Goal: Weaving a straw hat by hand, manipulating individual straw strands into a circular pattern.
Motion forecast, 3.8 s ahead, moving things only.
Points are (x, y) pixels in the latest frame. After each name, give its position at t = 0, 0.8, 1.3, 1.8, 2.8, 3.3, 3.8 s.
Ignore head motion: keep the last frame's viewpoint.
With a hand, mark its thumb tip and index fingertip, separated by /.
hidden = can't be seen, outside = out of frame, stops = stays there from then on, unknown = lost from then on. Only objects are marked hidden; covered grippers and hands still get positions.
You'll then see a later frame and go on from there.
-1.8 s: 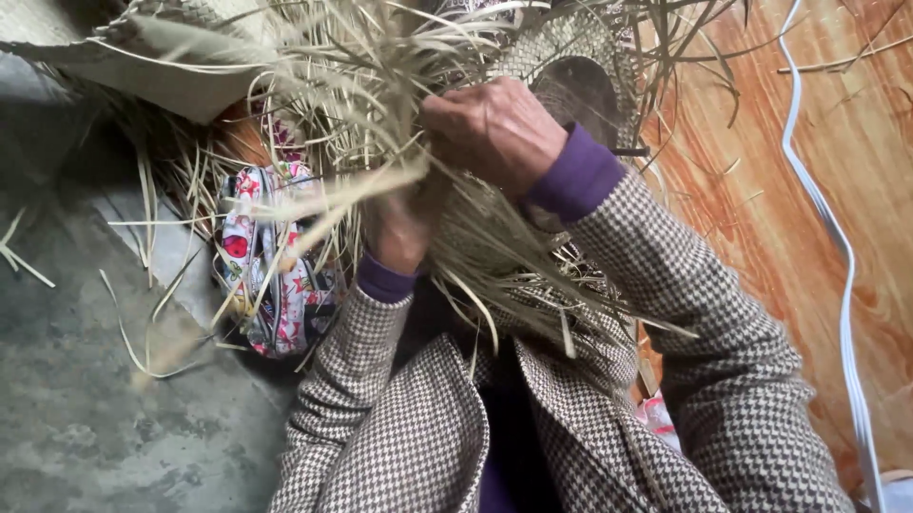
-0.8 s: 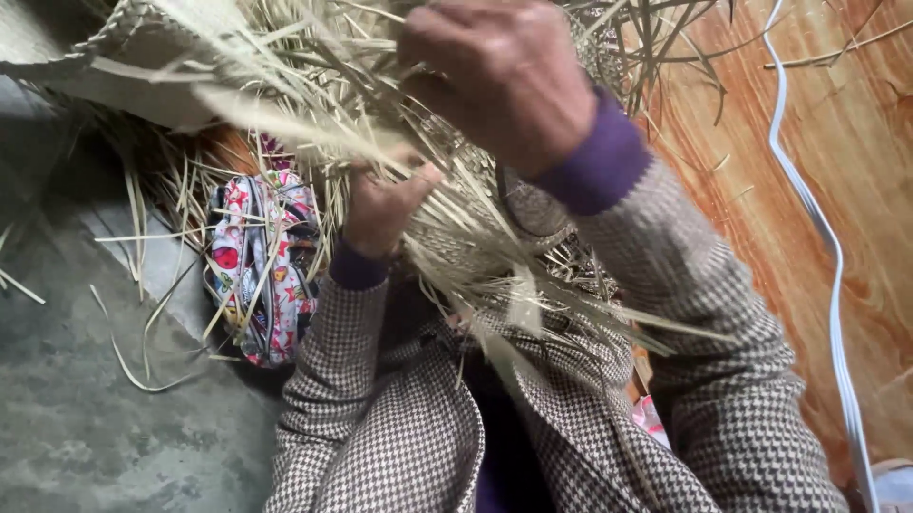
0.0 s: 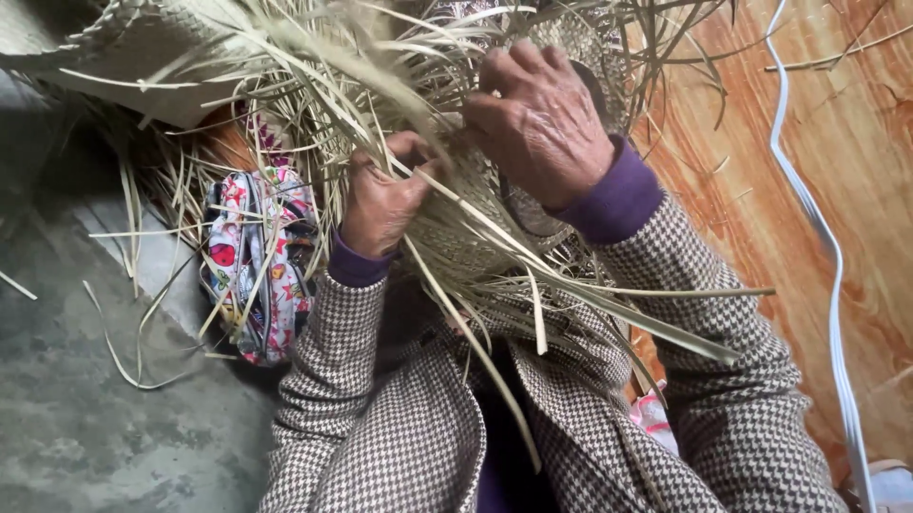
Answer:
partly woven straw hat on a wooden form: (492, 171) (505, 147) (502, 140) (509, 152) (512, 151) (504, 153) (506, 155)
left hand: (439, 168)/(408, 141) (442, 165)/(425, 143) (434, 164)/(423, 134) (379, 159)/(419, 163) (464, 151)/(430, 145) (439, 154)/(407, 144) (393, 169)/(422, 139)
right hand: (459, 126)/(485, 116) (448, 127)/(459, 137) (461, 156)/(466, 168) (438, 64)/(441, 78) (506, 323)/(521, 333) (514, 130)/(501, 138) (466, 269)/(448, 272)

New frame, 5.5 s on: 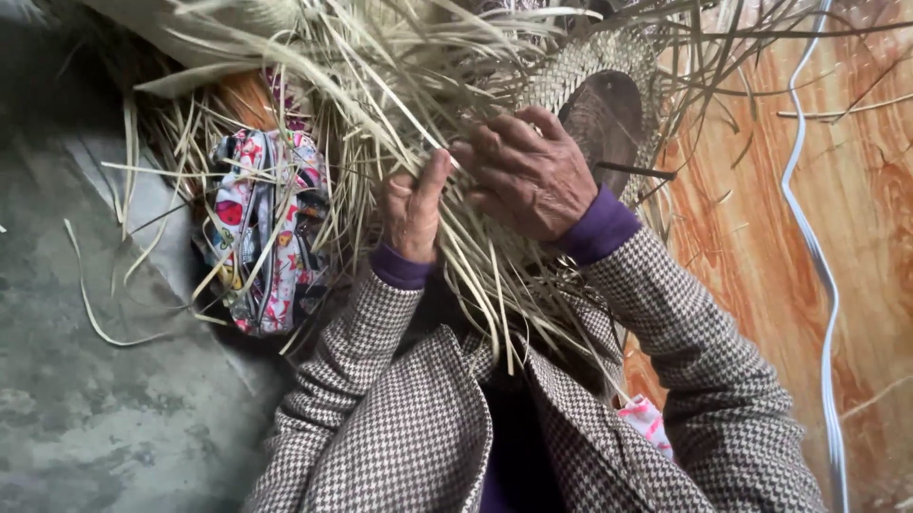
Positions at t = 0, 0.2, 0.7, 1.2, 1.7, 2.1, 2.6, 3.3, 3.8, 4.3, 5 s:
partly woven straw hat on a wooden form: (539, 143) (537, 149) (534, 162) (528, 168) (519, 183) (505, 181) (528, 160) (534, 143) stops
left hand: (441, 162)/(443, 185) (450, 163)/(452, 187) (439, 205)/(445, 209) (387, 250)/(388, 251) (363, 268)/(370, 270) (357, 282)/(360, 280) (360, 286)/(355, 292) (342, 270)/(339, 296) (333, 272)/(335, 290) (334, 262)/(342, 261) (342, 287)/(339, 276)
right hand: (458, 201)/(446, 145) (469, 230)/(452, 204) (455, 290)/(442, 267) (501, 253)/(486, 250) (500, 247)/(480, 258) (369, 276)/(361, 279) (366, 277)/(370, 273) (343, 274)/(354, 272) (345, 287)/(345, 278) (355, 234)/(342, 224) (491, 298)/(472, 259)

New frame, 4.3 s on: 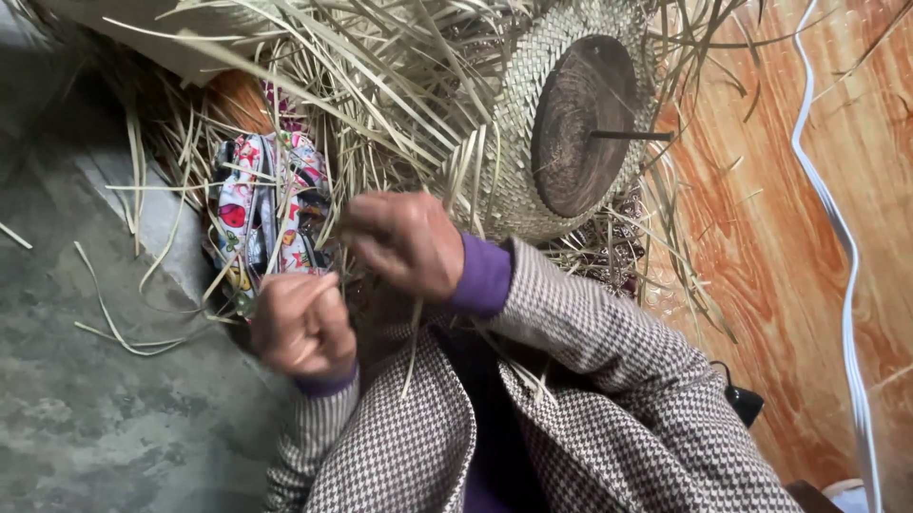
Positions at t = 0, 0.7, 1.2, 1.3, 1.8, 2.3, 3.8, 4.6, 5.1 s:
single straw strand: hidden (354, 300) (431, 233) (455, 190) (424, 212) (582, 117) (594, 94) hidden hidden
left hand: (326, 272)/(334, 271) (329, 308)/(323, 299) (290, 247)/(282, 240) (265, 234)/(259, 230) (386, 231)/(369, 224) (364, 220)/(373, 221) (424, 190)/(405, 179) (426, 185)/(425, 205) (429, 178)/(428, 197)
right hand: (346, 241)/(332, 232) (486, 316)/(465, 273) (742, 215)/(688, 214) (778, 123)/(753, 128) (449, 186)/(440, 177) (441, 192)/(461, 193) (459, 149)/(475, 158) (542, 10)/(537, 57) (530, 208)/(540, 209)

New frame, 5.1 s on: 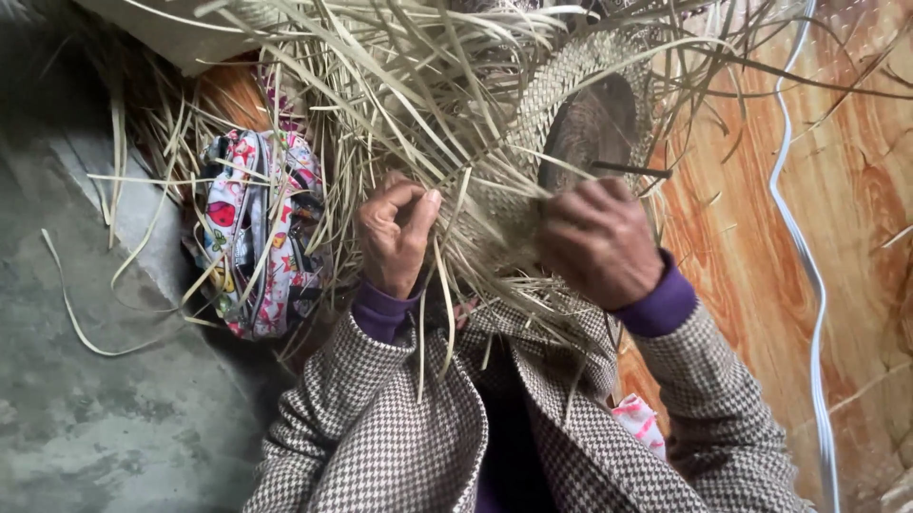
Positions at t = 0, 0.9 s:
right hand: (532, 225)/(542, 226) (506, 176)/(554, 191)

